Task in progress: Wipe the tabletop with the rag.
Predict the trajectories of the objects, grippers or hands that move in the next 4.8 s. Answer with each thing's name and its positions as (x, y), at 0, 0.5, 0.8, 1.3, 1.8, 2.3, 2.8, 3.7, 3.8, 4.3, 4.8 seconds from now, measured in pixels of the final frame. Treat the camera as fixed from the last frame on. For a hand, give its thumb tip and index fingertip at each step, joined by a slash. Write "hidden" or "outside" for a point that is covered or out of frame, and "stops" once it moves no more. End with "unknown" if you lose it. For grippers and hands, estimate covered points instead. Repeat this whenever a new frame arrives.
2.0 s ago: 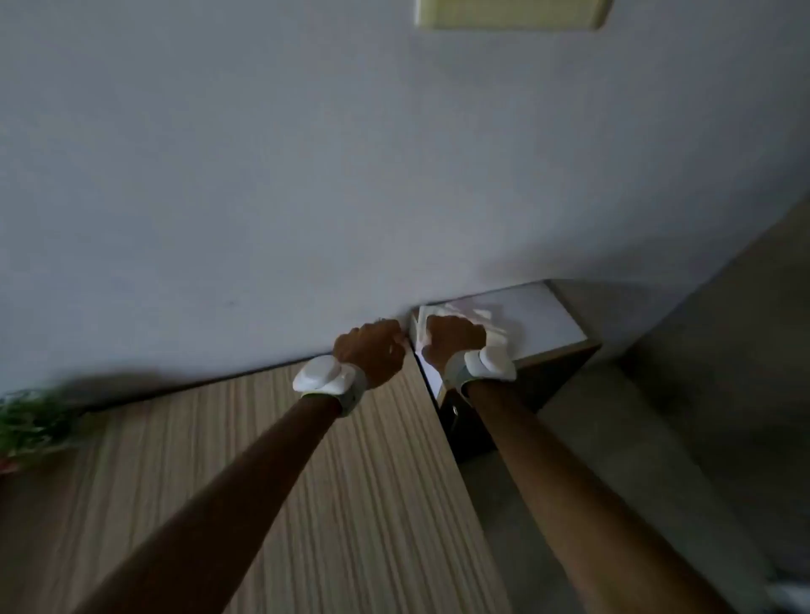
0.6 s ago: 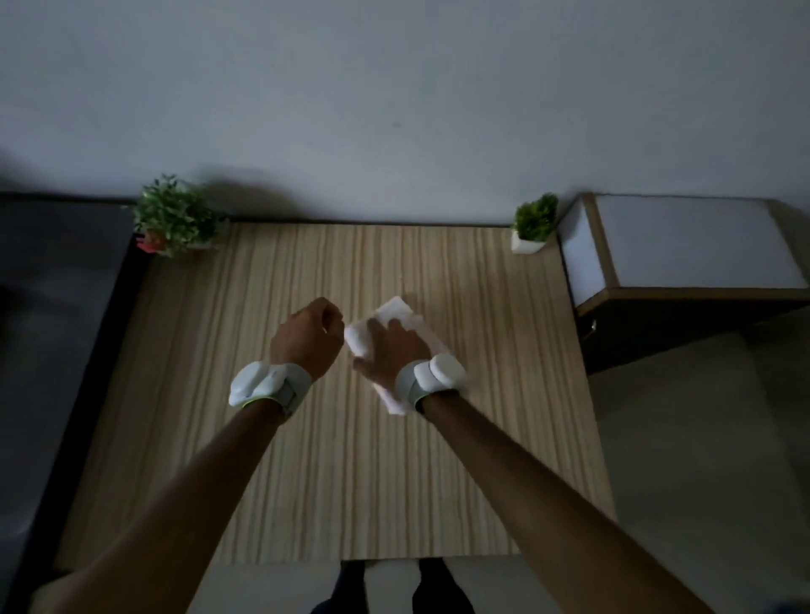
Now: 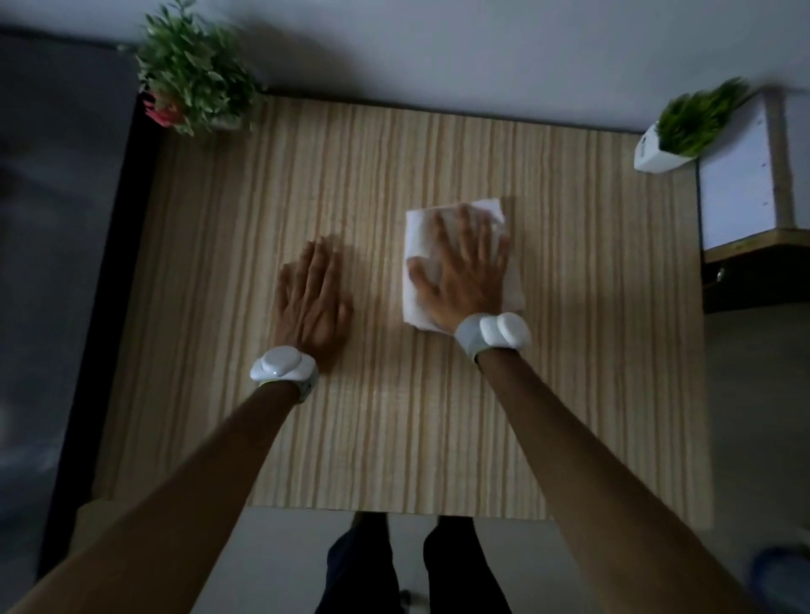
folded white rag: (461, 266) (475, 292) (442, 245) (472, 291) (473, 314) (462, 322) (424, 327) (435, 330) (408, 315) (415, 307) (424, 285)
left hand: (347, 297)/(333, 250) (334, 288)/(330, 246) (331, 289)/(330, 248) (333, 287)/(330, 245) stops
right hand: (414, 264)/(440, 217) (430, 283)/(459, 238) (404, 247)/(420, 205) (430, 284)/(457, 242) (429, 306)/(456, 265) (417, 310)/(446, 268) (377, 315)/(404, 274) (393, 314)/(426, 275) (362, 307)/(386, 265) (369, 304)/(393, 261) (383, 287)/(401, 243)

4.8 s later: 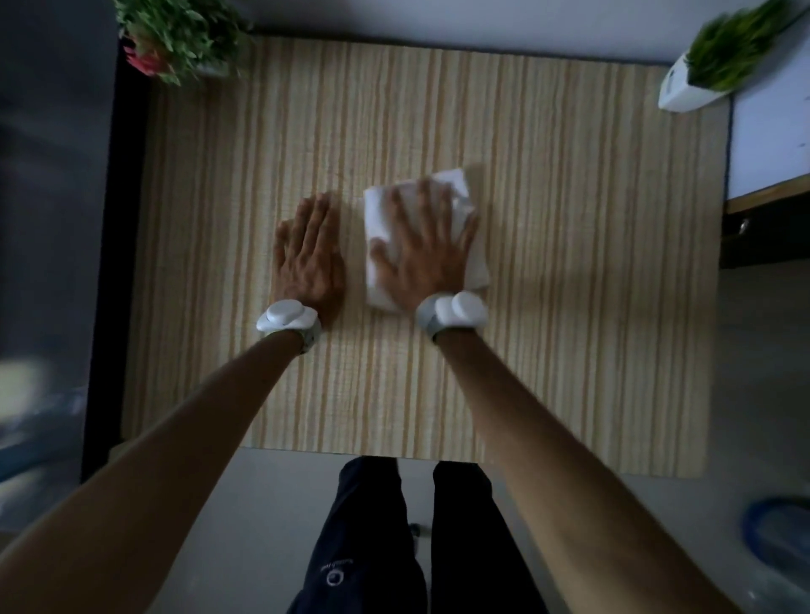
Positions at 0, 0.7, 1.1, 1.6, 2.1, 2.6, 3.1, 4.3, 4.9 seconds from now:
folded white rag: (424, 241) (427, 294) (434, 292) (408, 298) (399, 273) (406, 265) (431, 245) (399, 281) (422, 247)
left hand: (336, 246)/(328, 204) (334, 249)/(326, 205) (333, 246)/(325, 202) (333, 247)/(325, 203) (341, 251)/(329, 206) (337, 249)/(326, 206) (336, 246)/(327, 206) (332, 255)/(328, 220) (331, 257)/(327, 222)
right hand: (382, 243)/(400, 197) (381, 283)/(410, 242) (392, 276)/(424, 236) (368, 285)/(400, 241) (355, 276)/(374, 233) (364, 271)/(373, 225) (390, 243)/(407, 200) (354, 286)/(373, 264) (378, 238)/(395, 200)

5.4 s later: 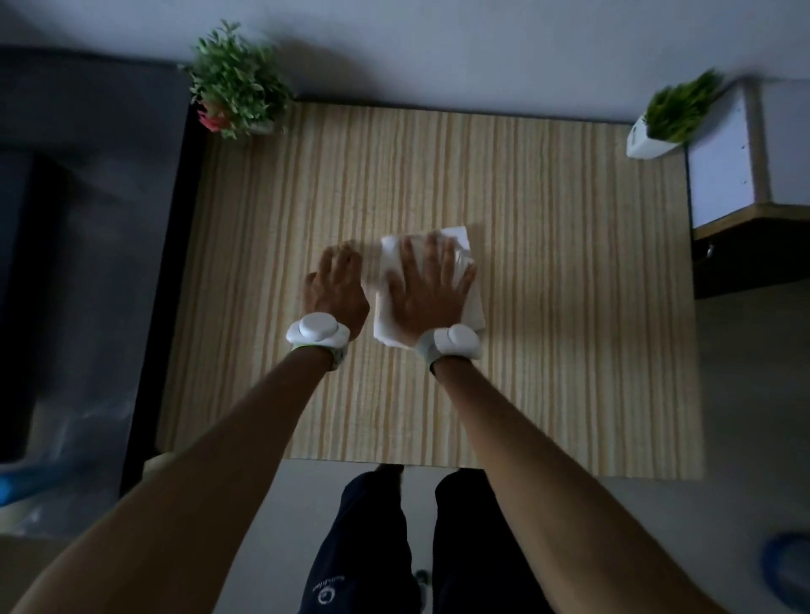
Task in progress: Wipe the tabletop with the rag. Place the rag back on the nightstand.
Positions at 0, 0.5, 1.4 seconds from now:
folded white rag: (428, 287) (422, 325) (791, 134)
left hand: (354, 279)/(356, 245) (354, 291)/(350, 275) (692, 124)/(690, 128)
right hand: (390, 274)/(408, 245) (418, 318)/(454, 262) outside

